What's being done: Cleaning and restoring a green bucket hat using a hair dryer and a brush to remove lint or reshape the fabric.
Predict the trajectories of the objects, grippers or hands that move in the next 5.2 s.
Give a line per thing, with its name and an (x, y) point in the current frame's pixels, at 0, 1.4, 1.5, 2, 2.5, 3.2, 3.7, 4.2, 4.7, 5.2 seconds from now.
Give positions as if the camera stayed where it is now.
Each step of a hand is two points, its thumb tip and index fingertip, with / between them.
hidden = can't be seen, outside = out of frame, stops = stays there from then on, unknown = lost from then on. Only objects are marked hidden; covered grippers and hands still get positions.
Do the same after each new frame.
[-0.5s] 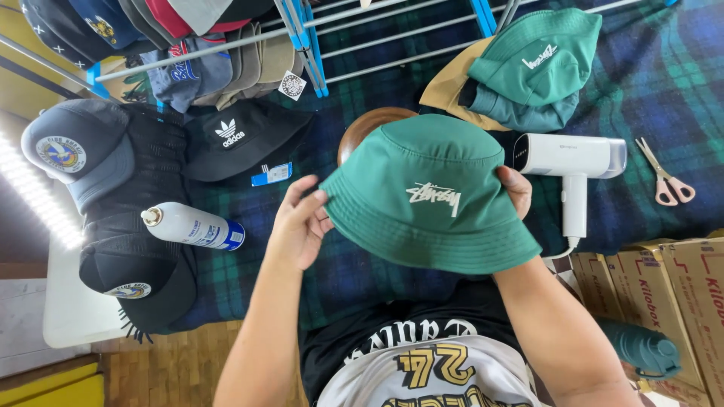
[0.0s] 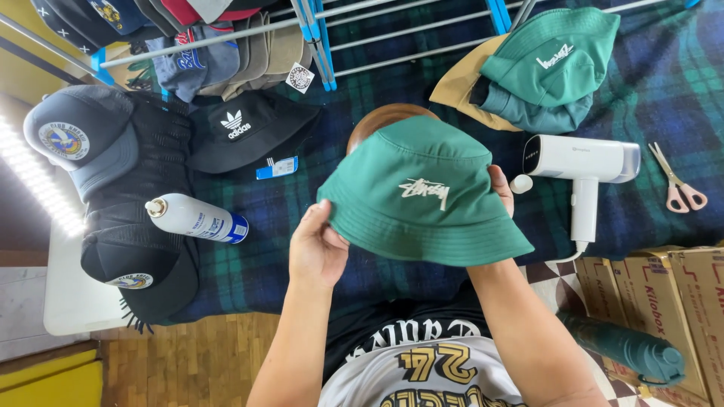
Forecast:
green bucket hat with white logo: (421, 190) (395, 186) (400, 178) (411, 169) (407, 169) (405, 217) (391, 239) (400, 220) (400, 205) (392, 167)
left hand: (322, 205)/(323, 217) (318, 217)/(346, 185) (314, 217)/(342, 185) (315, 205)/(315, 193) (329, 212)/(314, 218) (316, 196)/(329, 202) (376, 210)/(384, 205) (324, 213)/(349, 197) (311, 195)/(352, 174) (309, 210)/(305, 181)
right hand: (493, 173)/(454, 163) (464, 205)/(447, 177) (501, 177)/(450, 159) (485, 193)/(478, 175) (480, 183)/(475, 174) (474, 199)/(455, 189) (445, 217)/(433, 209) (479, 186)/(452, 179) (479, 181)/(452, 175) (478, 162)/(468, 150)

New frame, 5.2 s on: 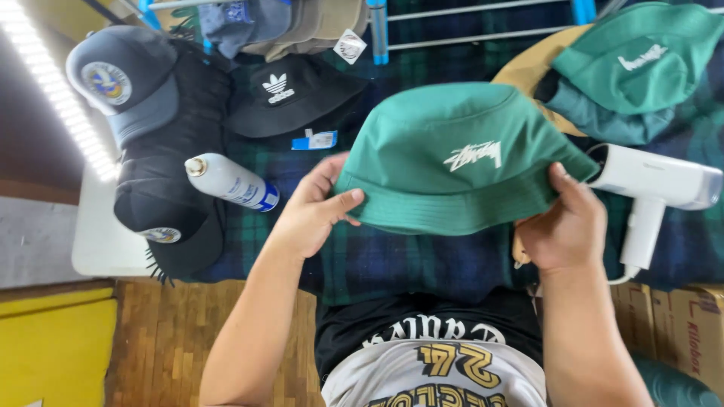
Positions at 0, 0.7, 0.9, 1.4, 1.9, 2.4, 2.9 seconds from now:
green bucket hat with white logo: (458, 158) (279, 67) (271, 83) (280, 94) (295, 98) stops
green bucket hat with white logo: (640, 57) (640, 57) (640, 57) (640, 57) (640, 57) (640, 63) (658, 57)
left hand: (359, 191)/(357, 159) (207, 100)/(203, 81) (200, 101)/(203, 87) (307, 161)/(301, 109) (308, 148)/(306, 124) (398, 196)/(386, 173) (399, 194)/(385, 174)
right hand: (552, 166)/(541, 151) (349, 70)/(370, 68) (333, 73)/(375, 81) (312, 110)/(324, 78) (318, 192)/(316, 169) (567, 67)/(580, 57) (618, 46)/(631, 55)

